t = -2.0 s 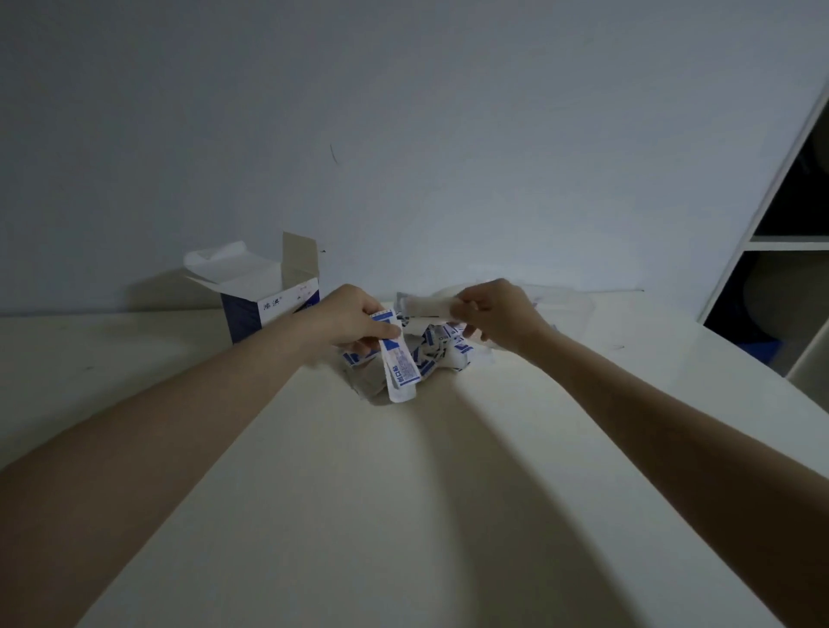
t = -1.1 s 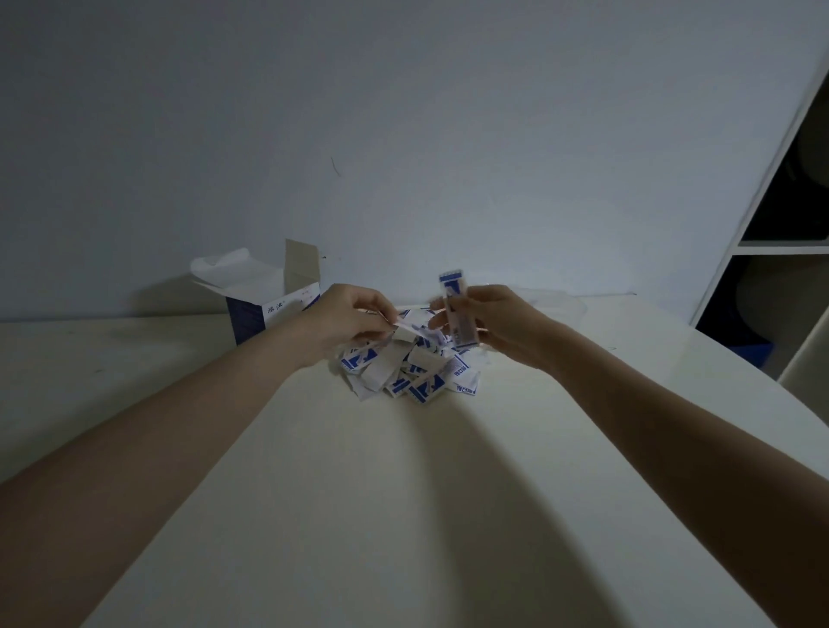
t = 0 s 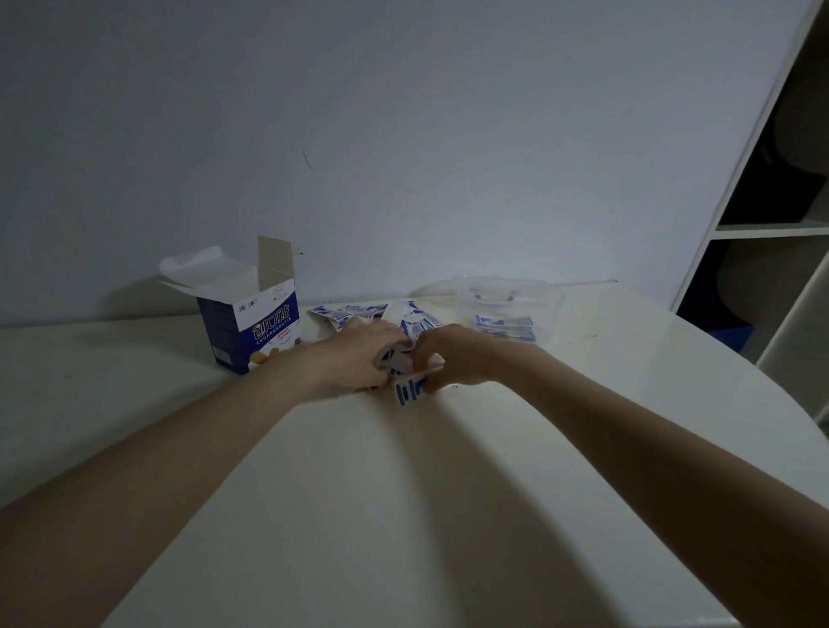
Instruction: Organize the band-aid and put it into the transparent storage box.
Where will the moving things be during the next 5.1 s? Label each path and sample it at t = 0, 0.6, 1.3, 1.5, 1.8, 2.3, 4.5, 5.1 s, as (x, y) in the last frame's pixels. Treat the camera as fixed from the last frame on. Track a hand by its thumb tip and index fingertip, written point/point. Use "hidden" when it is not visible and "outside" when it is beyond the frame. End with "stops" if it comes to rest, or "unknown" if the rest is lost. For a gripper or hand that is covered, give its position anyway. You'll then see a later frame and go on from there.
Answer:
bunch of blue-and-white band-aids: (414, 385) (471, 347) (440, 371) (437, 387) (438, 385) (431, 375) (508, 324) (509, 329)
left hand: (389, 374)/(411, 342) (407, 326)/(399, 336) (410, 383)/(407, 363) (405, 373)/(410, 361) (411, 350)/(410, 351) (418, 385)/(423, 363) (493, 320)/(491, 311) (474, 250)/(472, 256)
right hand: (422, 384)/(417, 370) (447, 345)/(448, 343) (450, 370)/(464, 377) (450, 401)/(442, 379) (447, 394)/(449, 379) (446, 385)/(432, 347) (529, 322)/(531, 315) (486, 253)/(497, 263)

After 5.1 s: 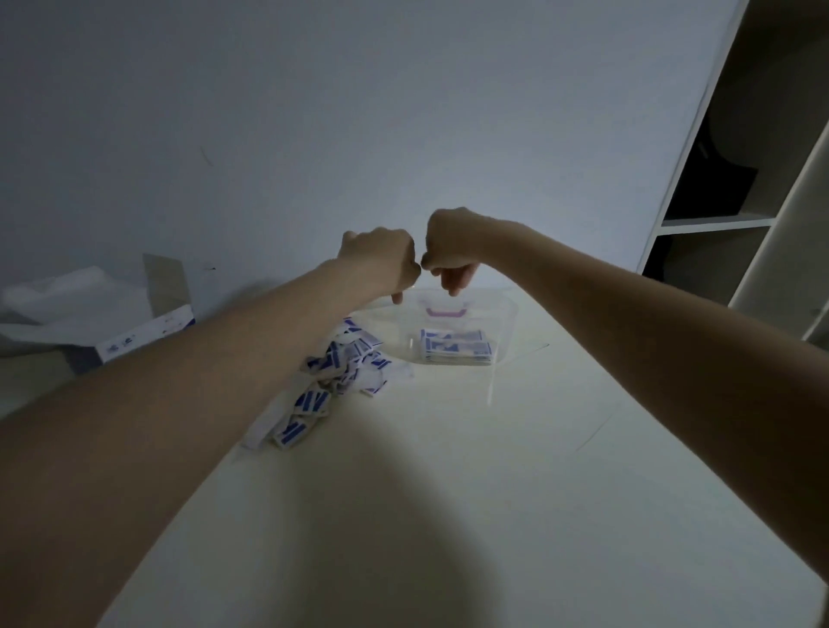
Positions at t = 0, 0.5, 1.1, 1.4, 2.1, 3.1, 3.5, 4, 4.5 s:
bunch of blue-and-white band-aids: hidden (282, 387) (319, 361) (314, 381) (345, 348) (423, 402) (377, 376) (397, 412) (404, 403)
left hand: (410, 259)/(410, 266) (243, 453)/(247, 427) (278, 377)/(265, 384) (282, 394)/(278, 403) (334, 344)/(326, 358) (330, 453)/(337, 448) (351, 383)/(356, 378) (369, 421)/(371, 407) (357, 401)/(367, 403)
right hand: (424, 262)/(437, 274) (281, 419)/(310, 393) (368, 352)/(368, 353) (339, 382)/(360, 375) (329, 338)/(345, 337) (401, 382)/(403, 393) (365, 369)/(360, 372) (408, 429)/(410, 405) (445, 391)/(436, 405)

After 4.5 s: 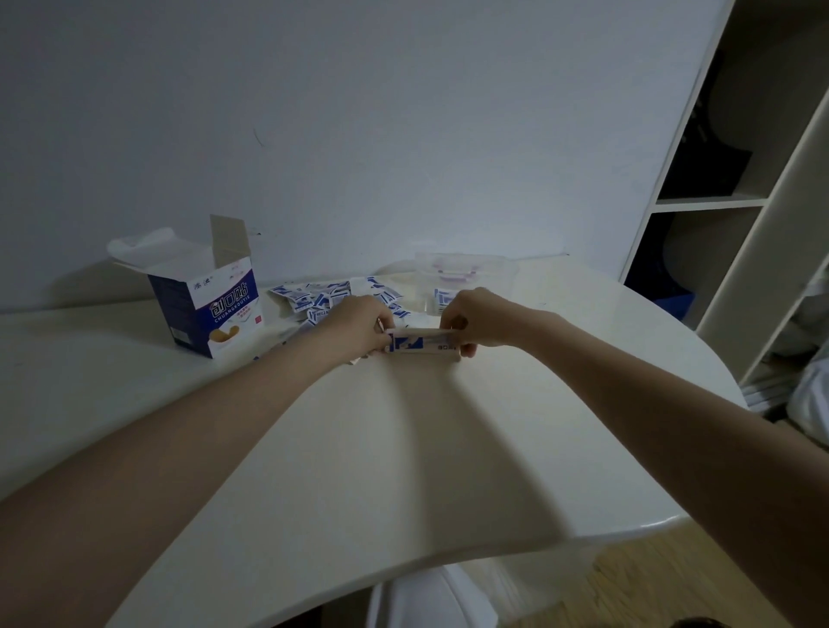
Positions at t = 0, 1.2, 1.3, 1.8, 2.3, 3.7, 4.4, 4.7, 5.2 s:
bunch of blue-and-white band-aids: (422, 341) (466, 280) (466, 281) (466, 290) (467, 289) hidden hidden (458, 297) (458, 297)
bunch of blue-and-white band-aids: hidden hidden hidden hidden hidden (340, 278) (369, 268) (374, 277) (350, 303)
left hand: (384, 337)/(392, 340) (429, 274)/(436, 268) (434, 273)/(438, 269) (451, 274)/(446, 281) (449, 263)/(444, 267) (331, 286)/(331, 286) (328, 310)/(322, 316) (317, 289)/(311, 301) (341, 313)/(352, 308)
right hand: (456, 331)/(448, 343) (491, 269)/(489, 259) (493, 269)/(490, 259) (477, 281)/(488, 273) (481, 268)/(487, 272) (357, 289)/(358, 282) (380, 274)/(379, 263) (375, 265)/(383, 264) (349, 304)/(359, 312)

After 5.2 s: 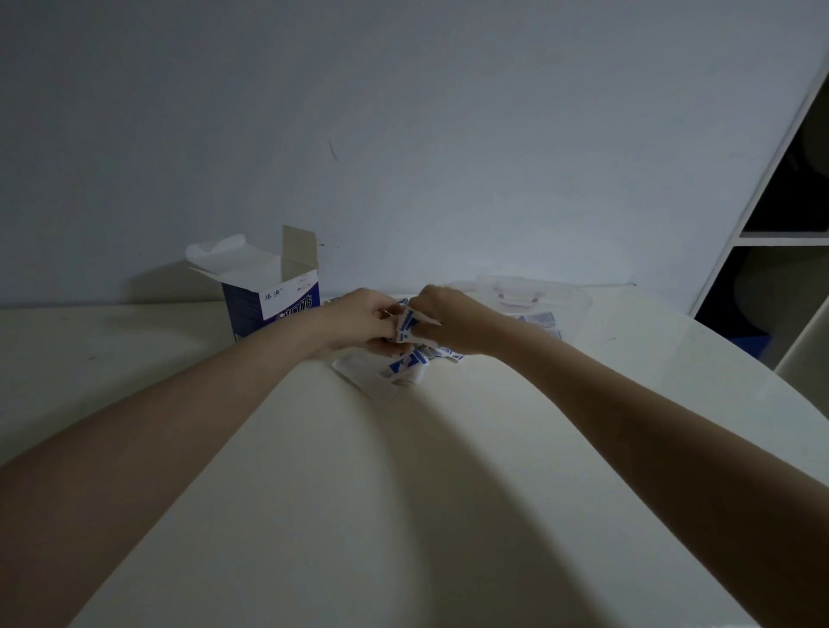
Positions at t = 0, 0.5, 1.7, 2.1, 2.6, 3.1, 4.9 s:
bunch of blue-and-white band-aids: (414, 325) (409, 352) (430, 334) (418, 348) (433, 321) (450, 366) (532, 326)
left hand: (406, 335)/(416, 331) (363, 379)/(354, 370) (397, 350)/(396, 347) (388, 363)/(390, 347) (422, 335)/(426, 332) (429, 380)/(433, 373) (517, 290)/(502, 305)
right hand: (414, 326)/(423, 335) (429, 361)/(423, 364) (439, 332)/(452, 341) (448, 349)/(432, 333) (429, 321)/(427, 330) (461, 380)/(466, 369) (571, 310)/(578, 296)

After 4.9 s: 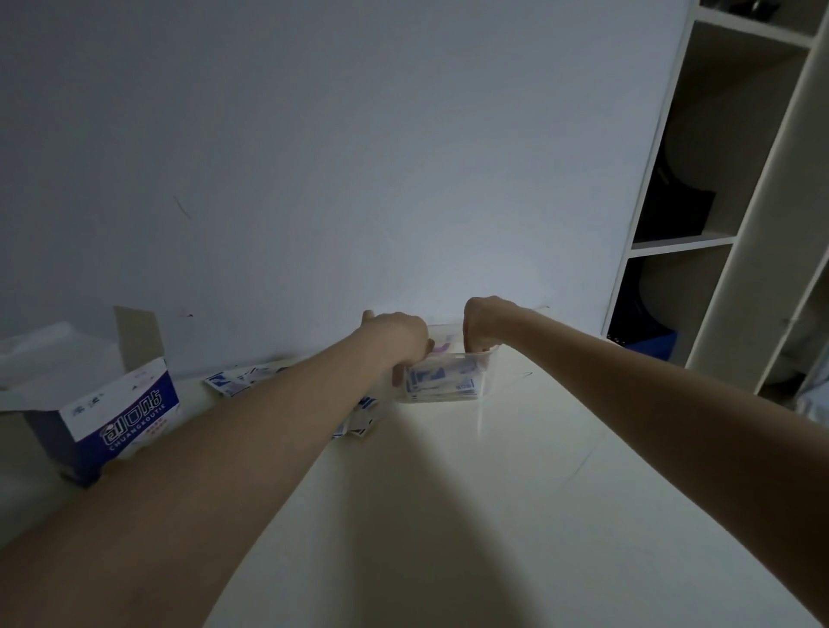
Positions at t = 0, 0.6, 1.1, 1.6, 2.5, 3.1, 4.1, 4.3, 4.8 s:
transparent plastic storage box: (444, 369) (443, 370) (447, 378) (448, 380) (399, 400) stops
bunch of blue-and-white band-aids: hidden hidden hidden hidden (282, 416) (299, 348) (301, 373) (313, 347) (327, 385)
left hand: (420, 338)/(406, 358) (436, 341)/(415, 363) (424, 365)/(428, 363) (428, 350)/(417, 362) (273, 439)/(275, 417) (261, 406)/(252, 415) (270, 391)/(250, 412) (277, 420)/(259, 420) (247, 417)/(235, 425)
right hand: (480, 352)/(483, 337) (456, 328)/(472, 343) (454, 347)/(476, 353) (455, 342)/(480, 357) (285, 433)/(302, 408) (315, 351)/(312, 362) (305, 355)/(308, 357) (319, 331)/(326, 319) (312, 366)/(314, 378)

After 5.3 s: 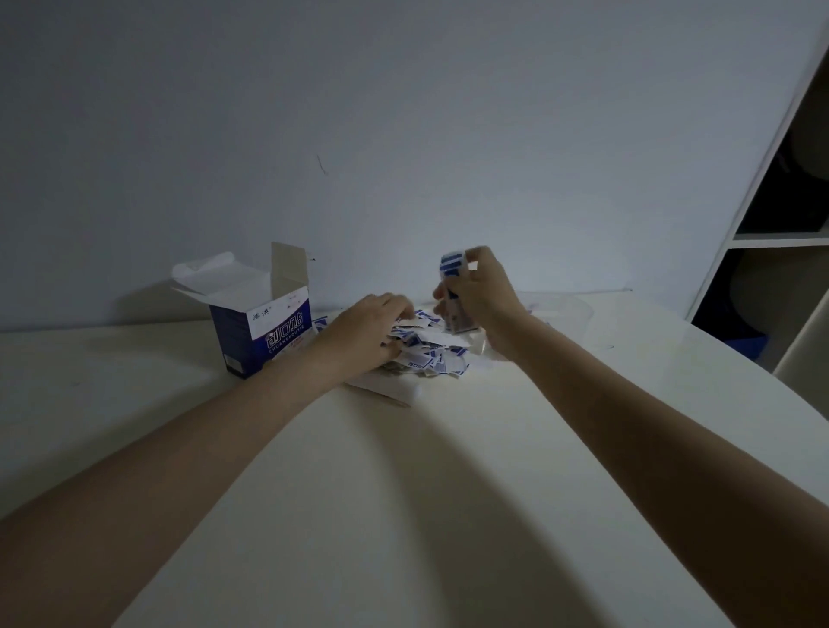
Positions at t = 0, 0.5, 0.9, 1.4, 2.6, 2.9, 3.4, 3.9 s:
bunch of blue-and-white band-aids: (456, 291) (417, 356) (423, 345) (441, 330) (471, 361) (472, 364) (465, 349) (454, 342)
few wrapped band-aids: (385, 386) (385, 386) (385, 386) (385, 386) (397, 397) (396, 377) (399, 380) (398, 348)
left hand: (405, 340)/(412, 314) (384, 346)/(391, 344) (394, 358)/(377, 354) (405, 321)/(396, 324) (396, 383)/(398, 368) (394, 353)/(368, 355) (424, 347)/(423, 356) (405, 338)/(410, 322)
right hand: (452, 279)/(451, 264) (414, 353)/(418, 351) (442, 331)/(442, 329) (440, 324)/(449, 332) (463, 350)/(456, 359) (459, 347)/(451, 363) (459, 342)/(450, 349) (450, 335)/(440, 338)

